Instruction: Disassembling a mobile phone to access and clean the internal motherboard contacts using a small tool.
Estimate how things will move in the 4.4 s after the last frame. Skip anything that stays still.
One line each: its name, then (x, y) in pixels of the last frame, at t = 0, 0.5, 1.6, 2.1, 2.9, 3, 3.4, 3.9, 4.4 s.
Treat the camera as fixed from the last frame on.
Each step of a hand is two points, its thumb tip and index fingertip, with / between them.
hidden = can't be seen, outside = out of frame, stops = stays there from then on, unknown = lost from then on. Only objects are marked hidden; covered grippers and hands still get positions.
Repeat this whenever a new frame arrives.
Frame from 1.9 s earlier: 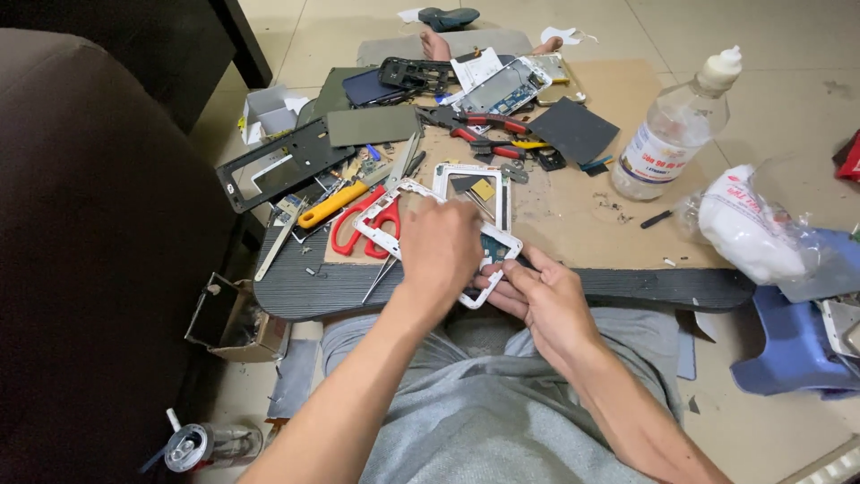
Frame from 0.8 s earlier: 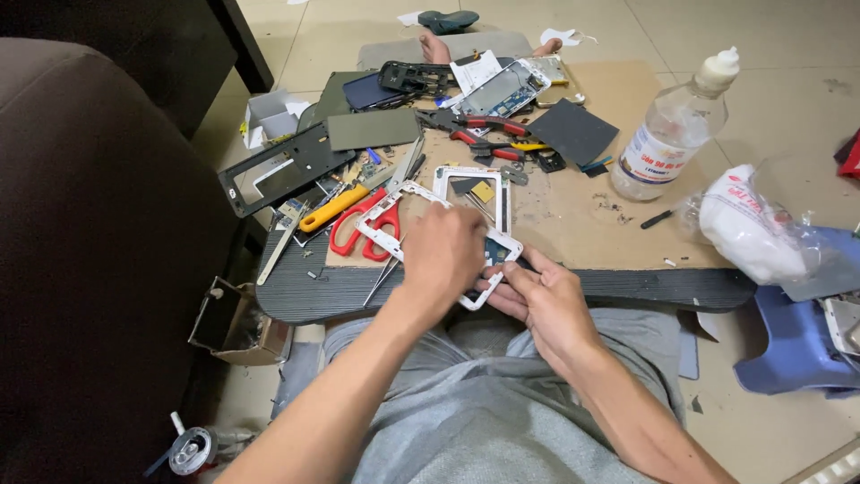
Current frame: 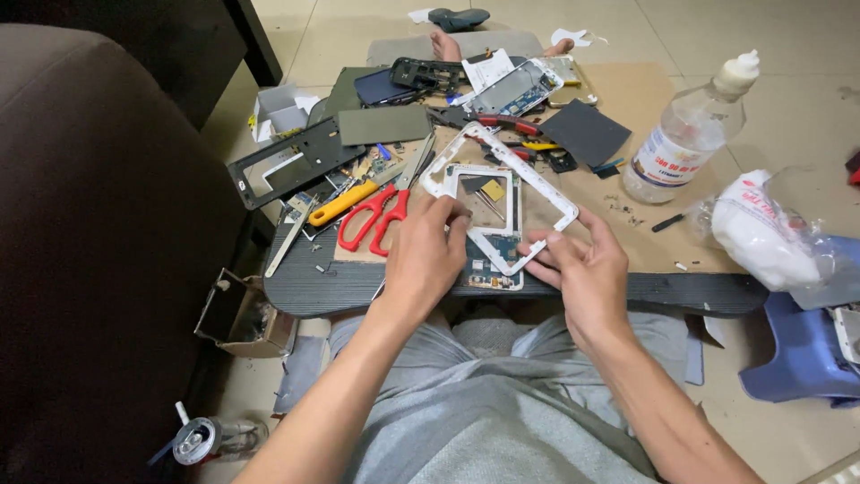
white plastic phone frame: (499, 198) (494, 196) (501, 184) (505, 192) (523, 172) (524, 176) (523, 177) (522, 169) (516, 166)
left hand: (460, 222)/(466, 215) (480, 249)/(480, 250) (486, 250)/(489, 246) (458, 233)/(460, 233) (469, 244)/(470, 241) (469, 246)/(468, 244) (464, 241)/(463, 239) (473, 234)/(476, 236) (453, 224)/(455, 222)
right hand: (554, 238)/(577, 208) (551, 234)/(571, 208) (550, 235)/(577, 210) (546, 222)/(538, 235) (517, 243)/(521, 252) stops

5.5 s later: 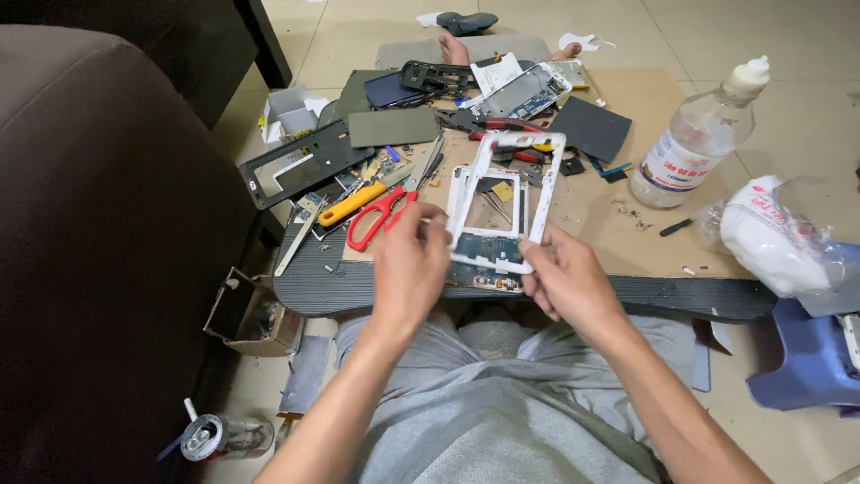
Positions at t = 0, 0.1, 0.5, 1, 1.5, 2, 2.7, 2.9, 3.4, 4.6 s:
white plastic phone frame: (505, 202) (499, 219) (495, 272) (516, 289) (550, 286) (550, 283) stops
left hand: (440, 225)/(447, 219) (417, 217)/(426, 211) (432, 230)/(437, 221) (438, 224)/(447, 210) (459, 249)/(465, 240) (461, 256)/(467, 255) (460, 261)/(469, 253) (464, 266)/(465, 263) (473, 240)/(474, 242) (473, 243)/(471, 246)
right hand: (528, 244)/(524, 258) (534, 257)/(528, 275) (542, 259)/(563, 277) (539, 240)/(543, 231) (518, 214)/(522, 219) (503, 218)/(503, 212) (502, 221)/(503, 219) (500, 222)/(503, 220) (495, 225)/(498, 221) (492, 224)/(492, 221)

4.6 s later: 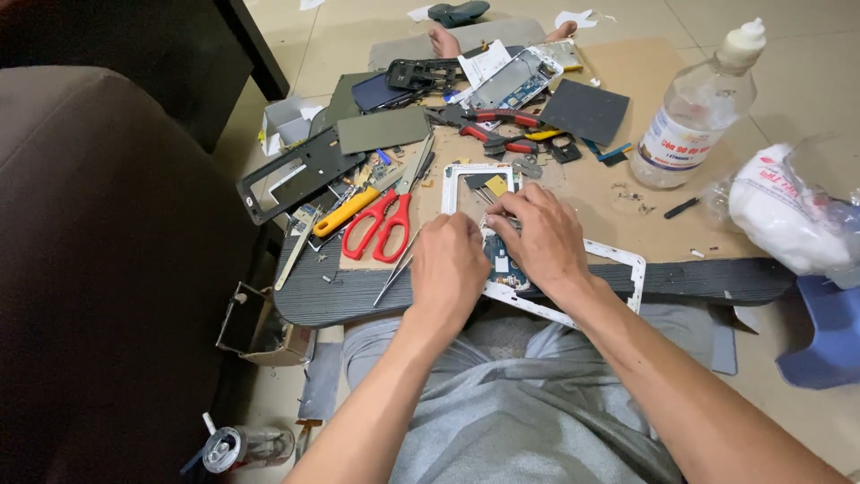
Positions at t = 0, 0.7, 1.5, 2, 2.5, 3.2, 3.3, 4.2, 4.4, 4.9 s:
white plastic phone frame: (560, 270) (561, 272) (559, 269) (559, 269) (561, 266) (559, 269) (557, 268) (554, 253) stops
left hand: (473, 239)/(472, 242) (475, 229)/(474, 235) (465, 246)/(463, 249) (474, 226)/(469, 232) (468, 259)/(466, 263) (462, 272)/(459, 277) (462, 258)/(461, 264) (462, 272)/(464, 273) (469, 270)/(470, 269) (458, 258)/(452, 265)

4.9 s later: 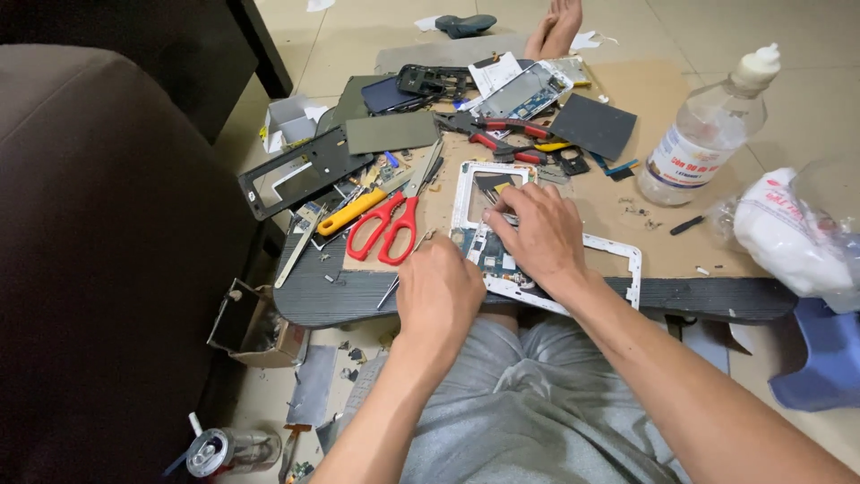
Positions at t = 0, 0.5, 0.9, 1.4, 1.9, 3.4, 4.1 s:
white plastic phone frame: (555, 266) (558, 285) (552, 302) (557, 295) (553, 296) (550, 296) (558, 280)
left hand: (461, 265)/(455, 271) (448, 262)/(445, 261) (460, 250)/(452, 253) (446, 261)/(441, 267) (444, 258)/(438, 265) (445, 270)/(436, 270) (451, 253)/(448, 255)
right hand: (489, 211)/(499, 215) (503, 207)/(515, 214) (485, 230)/(503, 230) (491, 225)/(512, 225) (484, 230)/(507, 228) (482, 235)/(503, 232) (490, 220)/(513, 213)

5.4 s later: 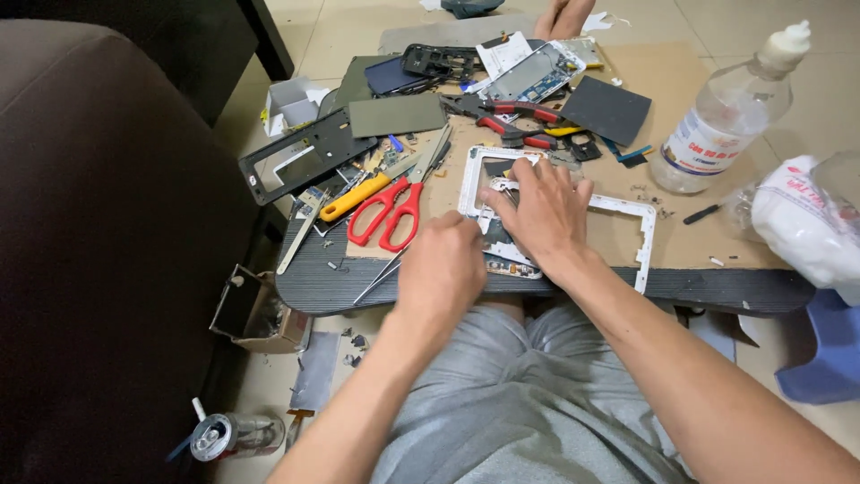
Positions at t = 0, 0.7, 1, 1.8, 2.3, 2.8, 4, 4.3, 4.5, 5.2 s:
white plastic phone frame: (564, 235) (567, 240) (527, 260) (517, 276) stops
left hand: (474, 241)/(475, 243) (510, 274)/(512, 264) (465, 238)/(457, 237) (490, 243)/(457, 215) (489, 244)/(461, 214) (493, 254)/(466, 220) (489, 238)/(462, 213) (488, 238)/(460, 208) (487, 246)/(459, 216) (487, 241)/(464, 215)
right hand: (484, 187)/(512, 180) (484, 182)/(515, 179) (509, 167)/(537, 194) (488, 201)/(494, 199) (489, 202)/(498, 198) stops

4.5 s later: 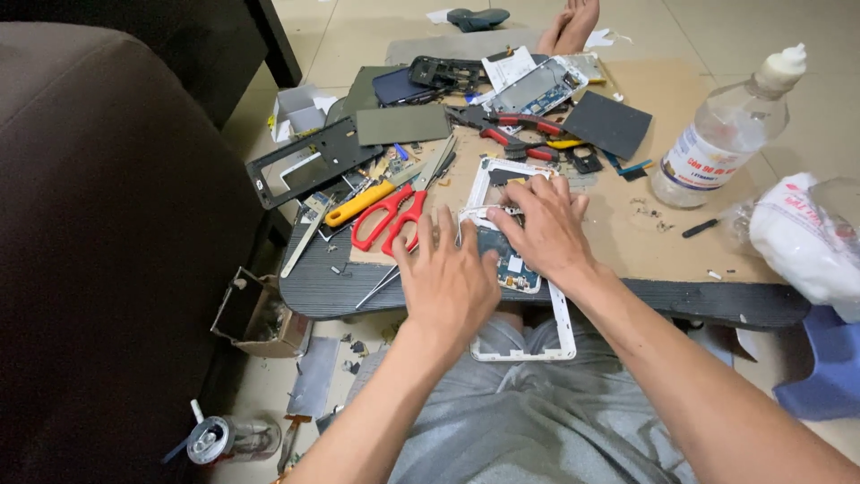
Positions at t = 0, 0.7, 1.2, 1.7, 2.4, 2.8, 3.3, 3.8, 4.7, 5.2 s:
left hand: (490, 254)/(463, 224) (491, 250)/(468, 223) (489, 241)/(465, 217) (492, 256)/(468, 227) (490, 239)/(462, 217) (497, 241)/(465, 217) (505, 264)/(463, 222) (498, 259)/(465, 227) (496, 249)/(465, 216) (497, 258)/(466, 223)

